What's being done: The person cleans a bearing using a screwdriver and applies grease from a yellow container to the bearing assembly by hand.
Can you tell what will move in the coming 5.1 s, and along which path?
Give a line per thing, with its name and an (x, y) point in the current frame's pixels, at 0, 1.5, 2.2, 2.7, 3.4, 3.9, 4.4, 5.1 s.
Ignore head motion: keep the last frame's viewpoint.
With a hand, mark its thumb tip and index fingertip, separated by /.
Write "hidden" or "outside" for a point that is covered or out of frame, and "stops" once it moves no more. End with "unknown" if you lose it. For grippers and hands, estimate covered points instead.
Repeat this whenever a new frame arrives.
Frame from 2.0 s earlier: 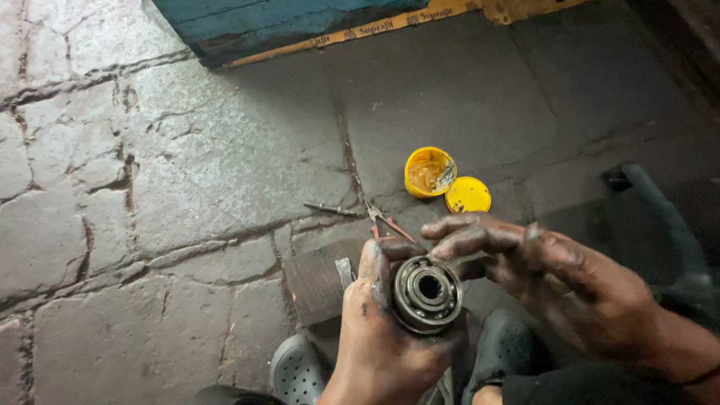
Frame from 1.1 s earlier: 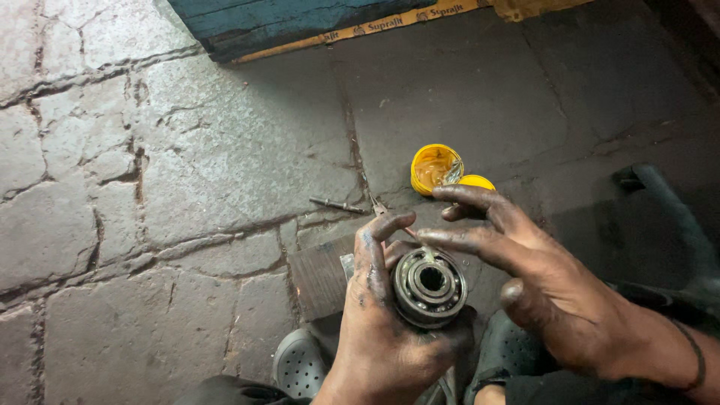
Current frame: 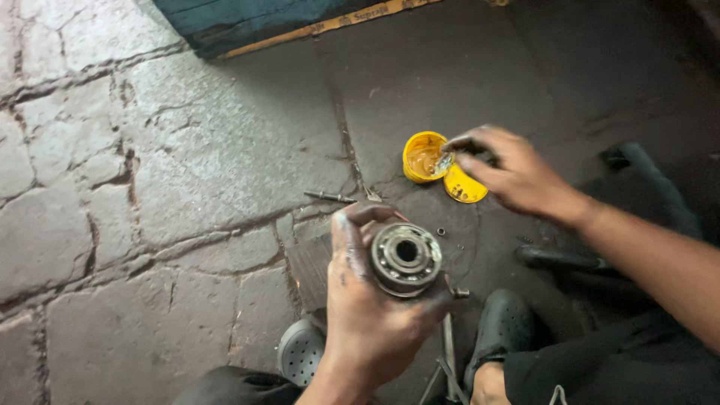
metal bearing and gear assembly: (405, 259) (399, 242) (409, 261) (403, 254) (399, 248) (421, 254) stops
left hand: (446, 281)/(394, 217) (442, 270)/(382, 198) (434, 271)/(386, 216) (431, 265)/(385, 217) (420, 255)/(379, 216) (438, 260)/(403, 220) (446, 266)/(406, 219) (461, 286)/(420, 234)
right hand: (465, 161)/(455, 150) (480, 249)/(446, 191) (528, 290)/(433, 212) (510, 303)/(452, 224) (531, 301)/(428, 267) (571, 276)/(422, 240) (529, 342)/(414, 245) (592, 292)/(434, 244)

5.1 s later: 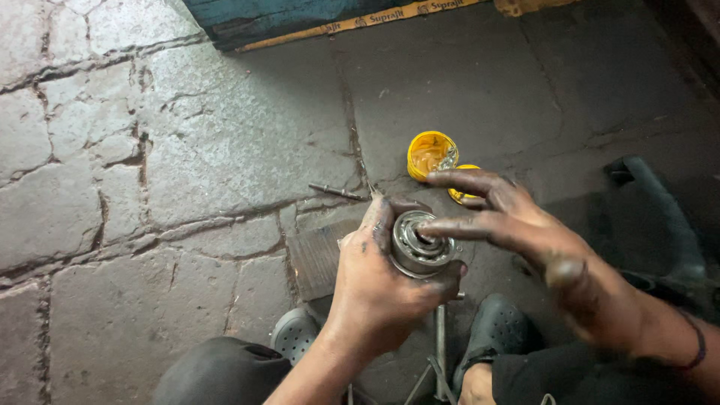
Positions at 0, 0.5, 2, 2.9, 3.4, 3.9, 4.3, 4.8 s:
metal bearing and gear assembly: (422, 243) (415, 239) (388, 220) (405, 237) (432, 256) (436, 259) (434, 252) (433, 259)
left hand: (459, 272)/(422, 224) (449, 272)/(419, 224) (410, 230)/(381, 198) (430, 242)/(389, 196) (449, 268)/(397, 171) (457, 276)/(404, 173) (450, 267)/(395, 164) (452, 272)/(400, 171)
right hand: (577, 264)/(435, 230) (508, 307)/(442, 249) (457, 271)/(411, 210) (491, 273)/(450, 238) (447, 295)/(444, 175) (444, 290)/(451, 183) (449, 288)/(457, 182) (455, 279)/(454, 185)

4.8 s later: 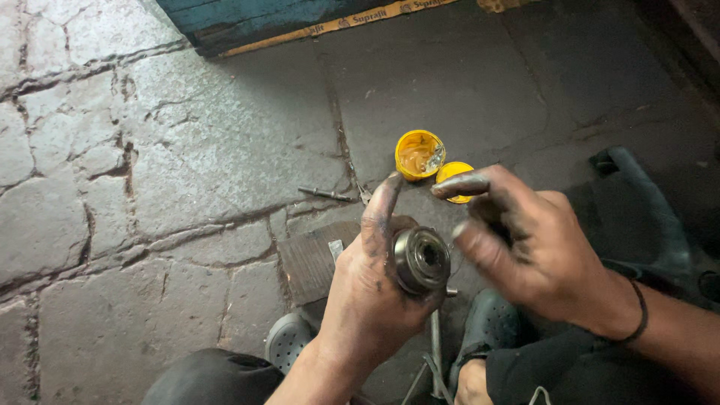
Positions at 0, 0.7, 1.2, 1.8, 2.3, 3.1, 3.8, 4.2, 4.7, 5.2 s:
metal bearing and gear assembly: (420, 261) (417, 261) (414, 251) (427, 269) (430, 271) (438, 279) (439, 294) (433, 286) (418, 268) (373, 228)
left hand: (440, 273)/(382, 174) (439, 273)/(382, 174) (429, 258)/(393, 222) (460, 322)/(444, 248) (458, 318)/(417, 252) (460, 330)/(457, 257) (453, 344)/(474, 283) (460, 347)/(459, 271) (447, 302)/(383, 172) (419, 238)/(371, 184)
right hand: (440, 281)/(436, 187) (445, 240)/(444, 185) (430, 300)/(416, 225) (448, 330)/(414, 254) (450, 332)/(416, 256) (503, 332)/(428, 265) (495, 363)/(431, 273) (543, 283)/(448, 253) (517, 298)/(435, 289) (468, 147)/(471, 126)

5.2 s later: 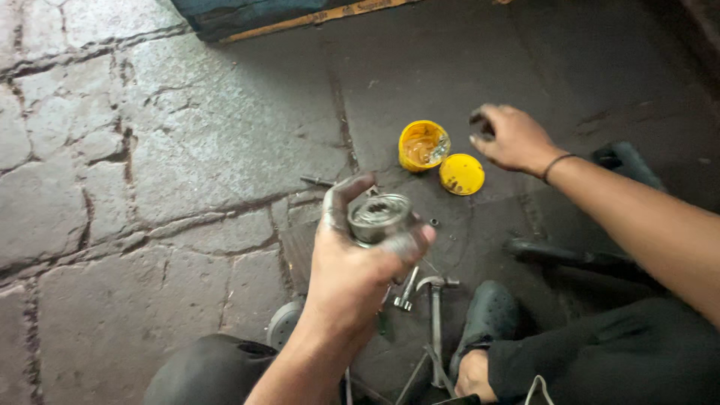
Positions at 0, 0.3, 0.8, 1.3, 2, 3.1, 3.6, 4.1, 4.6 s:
metal bearing and gear assembly: (380, 222) (347, 239) (338, 251) (366, 207) (390, 212) (365, 187) (370, 189) (361, 187) (354, 183)
left hand: (427, 232)/(377, 177) (346, 213)/(354, 224) (316, 218)/(342, 232) (421, 213)/(392, 199) (421, 218)/(356, 142) (397, 187)/(355, 149) (401, 189)/(356, 151) (388, 192)/(348, 146) (391, 189)/(358, 166)
right hand: (472, 142)/(475, 121) (461, 176)/(457, 152) (460, 162)/(450, 149) (476, 182)/(450, 173) (477, 233)/(437, 176) (420, 230)/(385, 160) (421, 206)/(386, 165) (422, 223)/(387, 178) (421, 217)/(370, 186)

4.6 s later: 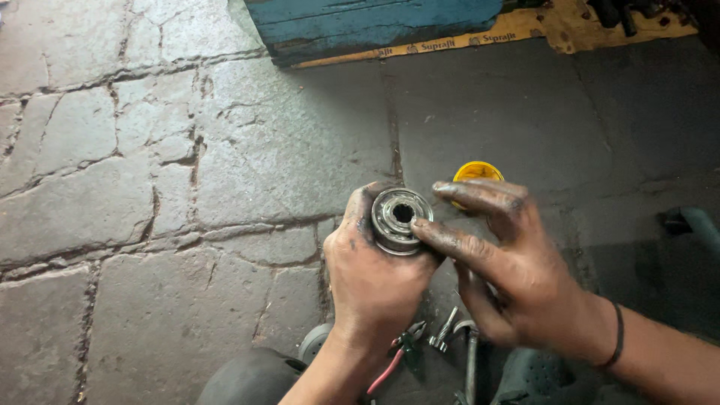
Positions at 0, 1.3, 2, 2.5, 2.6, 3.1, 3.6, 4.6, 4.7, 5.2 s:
metal bearing and gear assembly: (402, 222) (413, 233) (386, 221) (411, 240) (409, 247) (408, 233) (434, 242) (419, 234) (417, 233) (422, 239)
left hand: (439, 232)/(407, 205) (435, 244)/(418, 210) (424, 235)/(402, 206) (444, 250)/(417, 200) (445, 254)/(409, 204) (437, 249)/(423, 219) (459, 257)/(396, 174) (446, 237)/(385, 189) (450, 235)/(393, 190) (446, 255)/(417, 215)
right hand: (467, 264)/(420, 229) (449, 249)/(401, 237) (526, 198)/(522, 179) (509, 205)/(500, 183) (509, 210)/(499, 187) (497, 175)/(479, 178) (490, 264)/(452, 225) (456, 289)/(423, 229) (456, 280)/(437, 231) (437, 305)/(414, 227)

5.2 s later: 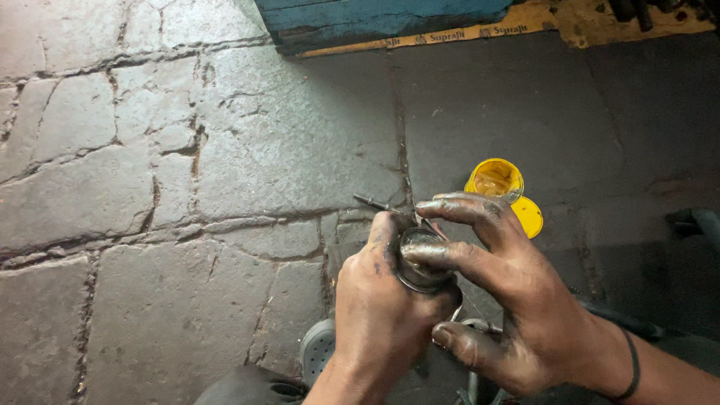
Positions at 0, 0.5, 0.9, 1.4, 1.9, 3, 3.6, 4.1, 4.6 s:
metal bearing and gear assembly: (424, 260) (431, 271) (433, 270) (418, 260) (430, 263) (419, 259) (401, 250) (412, 251) (422, 267)
left hand: (449, 278)/(420, 234) (477, 315)/(452, 259) (470, 292)/(436, 236) (457, 275)/(397, 207) (453, 271)/(416, 224) (459, 269)/(415, 231) (433, 264)/(392, 226) (433, 264)/(365, 191) (443, 274)/(383, 202)
right hand: (438, 338)/(417, 252) (517, 322)/(447, 280) (541, 268)/(446, 225) (471, 297)/(437, 228) (479, 310)/(431, 233) (490, 280)/(445, 228) (502, 288)/(440, 253) (493, 284)/(426, 223) (454, 345)/(411, 269)

